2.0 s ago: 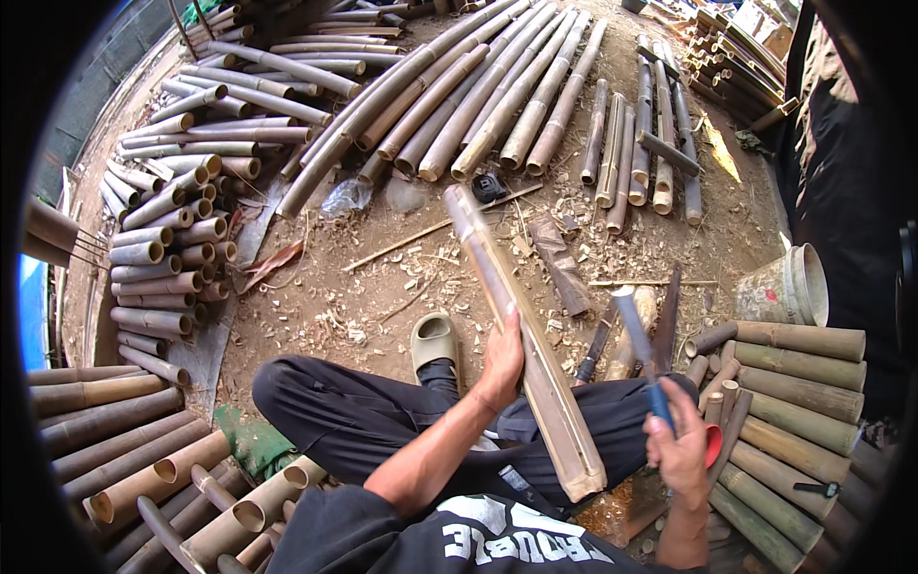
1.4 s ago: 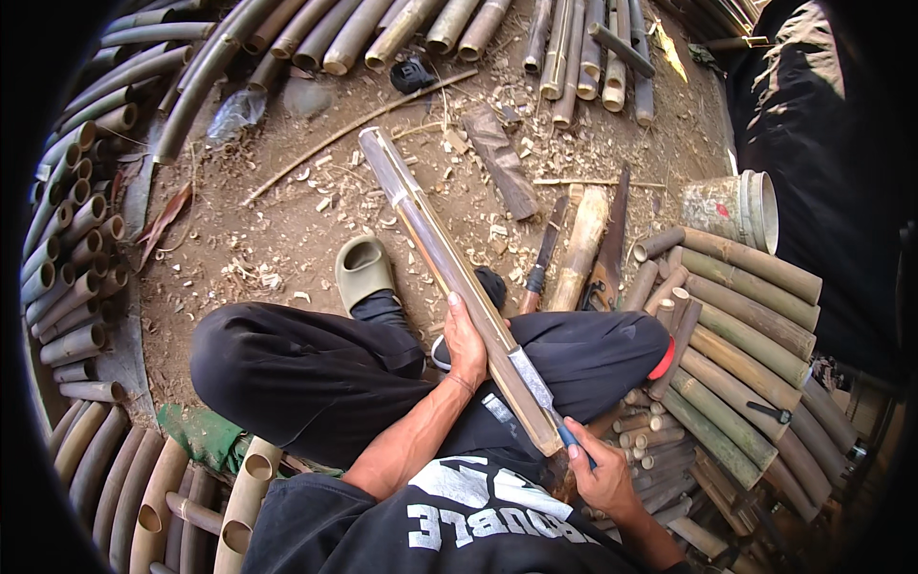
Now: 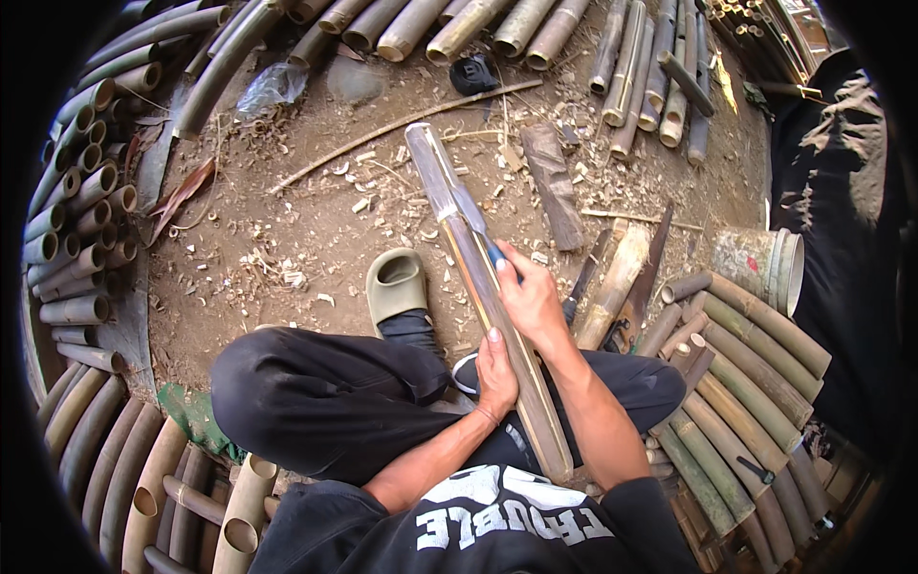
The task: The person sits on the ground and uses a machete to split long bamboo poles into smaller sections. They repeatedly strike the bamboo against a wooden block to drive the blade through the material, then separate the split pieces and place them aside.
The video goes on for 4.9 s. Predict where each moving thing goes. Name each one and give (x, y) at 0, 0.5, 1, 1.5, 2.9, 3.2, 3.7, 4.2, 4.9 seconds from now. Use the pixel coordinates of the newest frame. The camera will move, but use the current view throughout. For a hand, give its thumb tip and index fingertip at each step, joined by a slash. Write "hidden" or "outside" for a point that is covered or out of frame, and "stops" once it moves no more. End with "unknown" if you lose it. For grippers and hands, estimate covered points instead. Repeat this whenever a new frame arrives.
split bamboo tube: (488, 298) (480, 297) (481, 290) (488, 311) (488, 299) (489, 297) (493, 293) (492, 300) (540, 237)
blue-handled knife: (485, 238) (486, 250) (454, 174) (549, 416) (545, 385) (510, 290) (489, 233) (471, 208) (584, 113)
left hand: (490, 330)/(506, 328) (488, 330)/(504, 328) (485, 329)/(515, 336) (469, 324)/(515, 332) (482, 325)/(513, 333) (488, 324)/(510, 323) (490, 326)/(509, 322) (489, 326)/(506, 324) (577, 300)/(517, 245)
right hand: (507, 270)/(507, 251) (503, 268)/(502, 250) (477, 184)/(475, 174) (577, 457)/(575, 432) (560, 427)/(561, 399) (523, 324)/(521, 292) (508, 277)/(503, 247) (486, 242)/(483, 216) (526, 44)/(544, 93)

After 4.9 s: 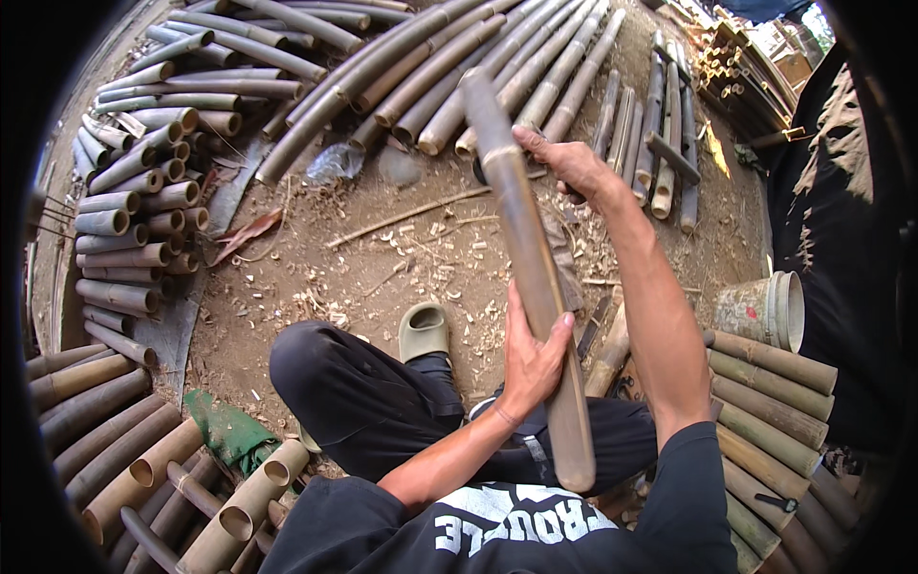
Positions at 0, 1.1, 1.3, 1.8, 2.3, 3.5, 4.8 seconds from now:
split bamboo tube: (536, 273) (531, 382) (524, 380) (524, 373) (522, 359) (527, 367) (532, 367)
blue-handled knife: (562, 184) (562, 409) (548, 379) (526, 308) (529, 254) (501, 265) (538, 326)
left hand: (565, 319)/(521, 280) (514, 348)/(527, 362) (515, 350)/(521, 368) (514, 347)/(521, 361) (502, 349)/(529, 361) (512, 348)/(527, 359) (522, 334)/(539, 351)
right hand: (519, 139)/(539, 174) (571, 440)/(577, 414) (558, 405)/(561, 380) (535, 328)/(536, 310) (541, 283)/(541, 272) (505, 277)/(506, 264) (549, 357)/(552, 334)

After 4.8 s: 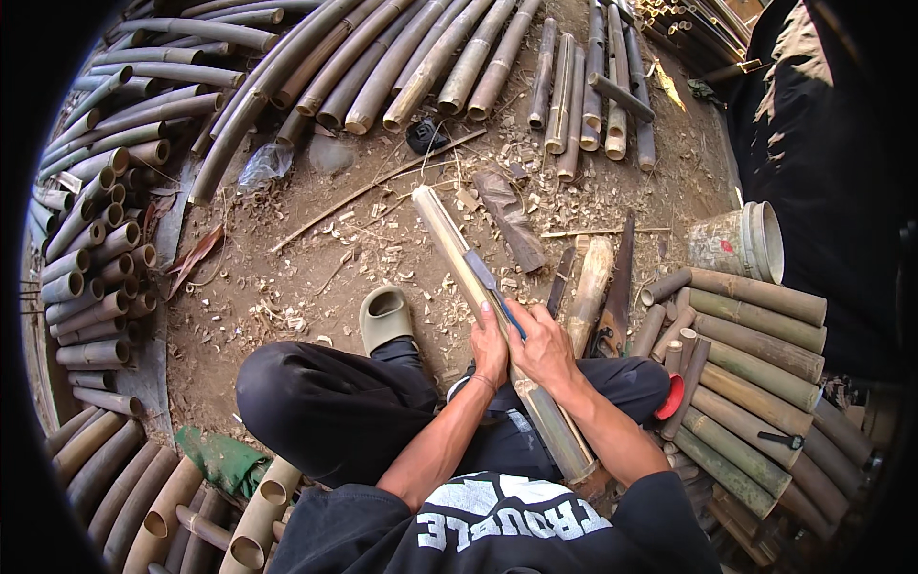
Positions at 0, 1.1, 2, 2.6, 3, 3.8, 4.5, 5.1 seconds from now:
split bamboo tube: (502, 336) (502, 335) (449, 280) (392, 247) (399, 238) stops
blue-handled knife: (496, 294) (489, 271) (666, 182) hidden hidden hidden hidden hidden
machete with wrapped wooden handle: (558, 290) (558, 290) (558, 290) (558, 290) (558, 290) (597, 289) (619, 309) (601, 311)
long thin bamboo strip: (376, 182) (376, 182) (376, 182) (376, 182) (394, 172) (373, 118) (483, 149) (458, 175)
left hand: (483, 304)/(506, 318) (488, 307)/(498, 317) (430, 256)/(443, 262) (390, 235)/(383, 243) (400, 183)/(388, 200) (303, 101)/(307, 90) (454, 113)/(466, 152) (404, 133)/(429, 165)
right hand: (513, 325)/(513, 300) (500, 295)/(498, 270) (674, 236)/(676, 220) (564, 410)/(572, 409) (579, 419)/(589, 412) (528, 346)/(556, 333) (551, 349)/(558, 347) (552, 333)/(560, 330)

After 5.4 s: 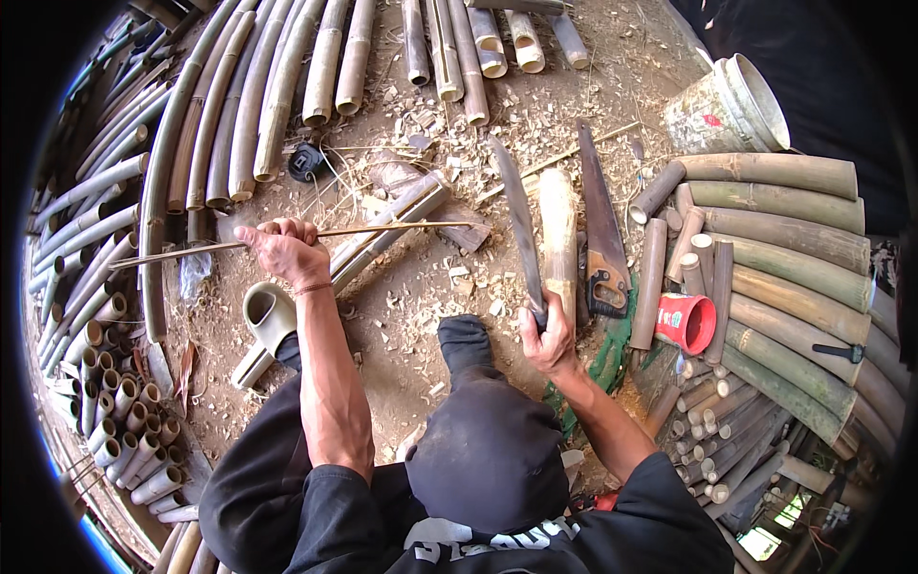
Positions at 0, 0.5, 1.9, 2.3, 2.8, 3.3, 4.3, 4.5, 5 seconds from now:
split bamboo tube: (346, 263) (346, 263) (346, 263) (346, 263) (346, 263) (315, 251) (366, 173) (386, 200) (403, 212)
machete with wrapped wooden handle: (525, 251) (564, 262) (886, 248) (868, 235) (642, 317) (527, 294) stops
hand saw: (601, 225) (601, 225) (601, 225) (601, 225) (601, 225) (612, 231) (584, 351) (554, 339) (524, 310)
long thin bamboo strip: (290, 237) (225, 154) (619, 142) (621, 146) (638, 141) outside (624, 209) (609, 200) (596, 190)
left hand: (234, 231)/(276, 236) (204, 138)/(261, 165) (599, 159)/(576, 159) (595, 161)/(568, 159) (371, 220)/(369, 212) (268, 245)/(277, 243) (454, 159)/(430, 148) (453, 172)/(431, 158) (450, 177)/(420, 162)
right hand: (520, 310)/(529, 305) (556, 295)/(555, 301) (848, 342)/(883, 303) (827, 346)/(866, 303) (647, 323)/(672, 291) (599, 311)/(611, 277) (588, 440)/(606, 407) (573, 432)/(583, 398) (551, 406)/(559, 367)

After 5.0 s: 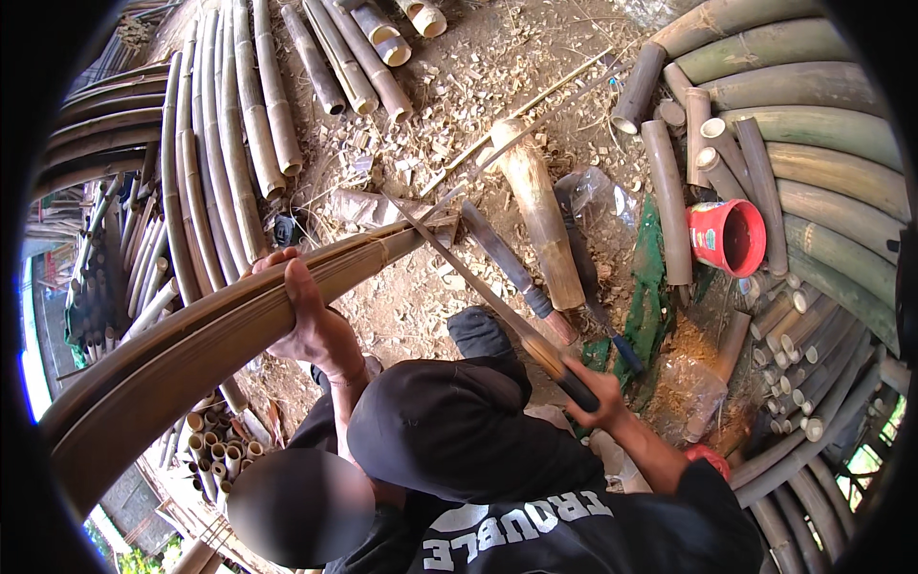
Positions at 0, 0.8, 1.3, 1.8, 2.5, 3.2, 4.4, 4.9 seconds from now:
split bamboo tube: (284, 300) (293, 298) (221, 286) (336, 206) (346, 302) (329, 325) (347, 167) (358, 27)
hand saw: (495, 301) (439, 234) (540, 324) (614, 154) (595, 165) stops
long thin bamboo strip: (514, 141) (518, 146) (535, 156) (535, 156) (469, 134) (260, 318) (409, 173) hidden
left hand: (293, 259)/(277, 253) (305, 255)/(291, 246) (226, 255)/(192, 249) (343, 263)/(311, 227) (374, 295)/(340, 272) (287, 294)/(299, 283) (323, 257)/(302, 222) (286, 389)/(280, 381)
right hand: (565, 388)/(560, 348) (507, 320)/(499, 278) (613, 423)/(619, 385) (619, 245)/(624, 207) (489, 248)/(483, 253) (528, 325)/(542, 296) (457, 297)/(473, 245) (391, 98)/(390, 64)

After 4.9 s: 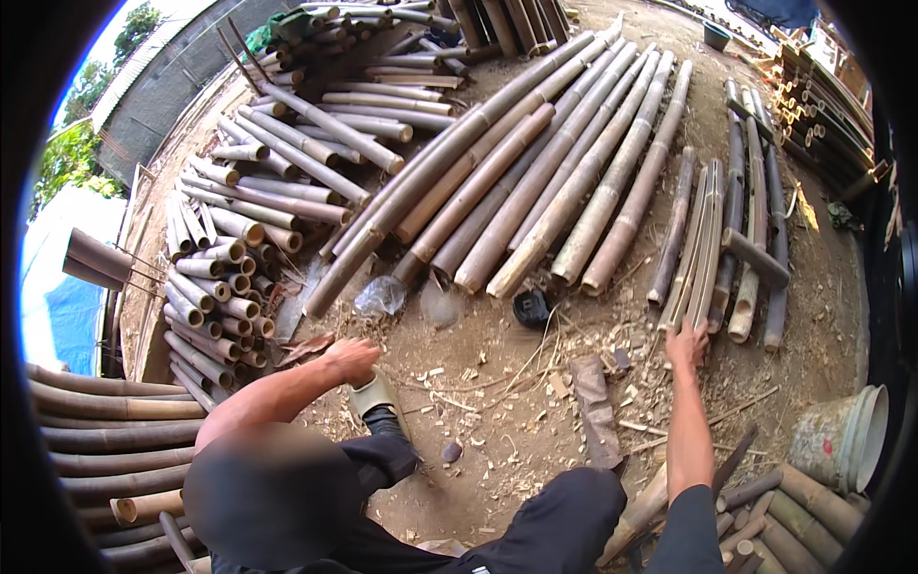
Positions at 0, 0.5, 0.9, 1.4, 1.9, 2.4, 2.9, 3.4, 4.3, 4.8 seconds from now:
short tan bamboo pole: (387, 102) (387, 102) (387, 102) (387, 102) (387, 102) (387, 102) (387, 102) (388, 91) (366, 75) (366, 75)
short purplish-brown bamboo pole: (390, 116) (390, 116) (390, 116) (390, 116) (390, 116) (390, 116) (390, 116) (390, 116) (379, 132) (376, 130)
left hand: (370, 378)/(369, 361) (323, 316)/(297, 297) (359, 302)/(344, 287) (359, 308)/(347, 295) (349, 301)/(339, 292) (298, 199)/(289, 195) (405, 187)/(400, 179) (446, 121)/(441, 110) (451, 133)/(426, 144) (454, 91)/(448, 81)
right hand: (667, 333)/(692, 314) (620, 341)/(635, 313) (642, 367)/(657, 352) (614, 308)/(637, 295) (498, 165)/(507, 161) (502, 150)/(513, 133) (494, 157)/(503, 146) (496, 157)/(500, 149) (494, 160)/(496, 154) (496, 166)/(498, 157)

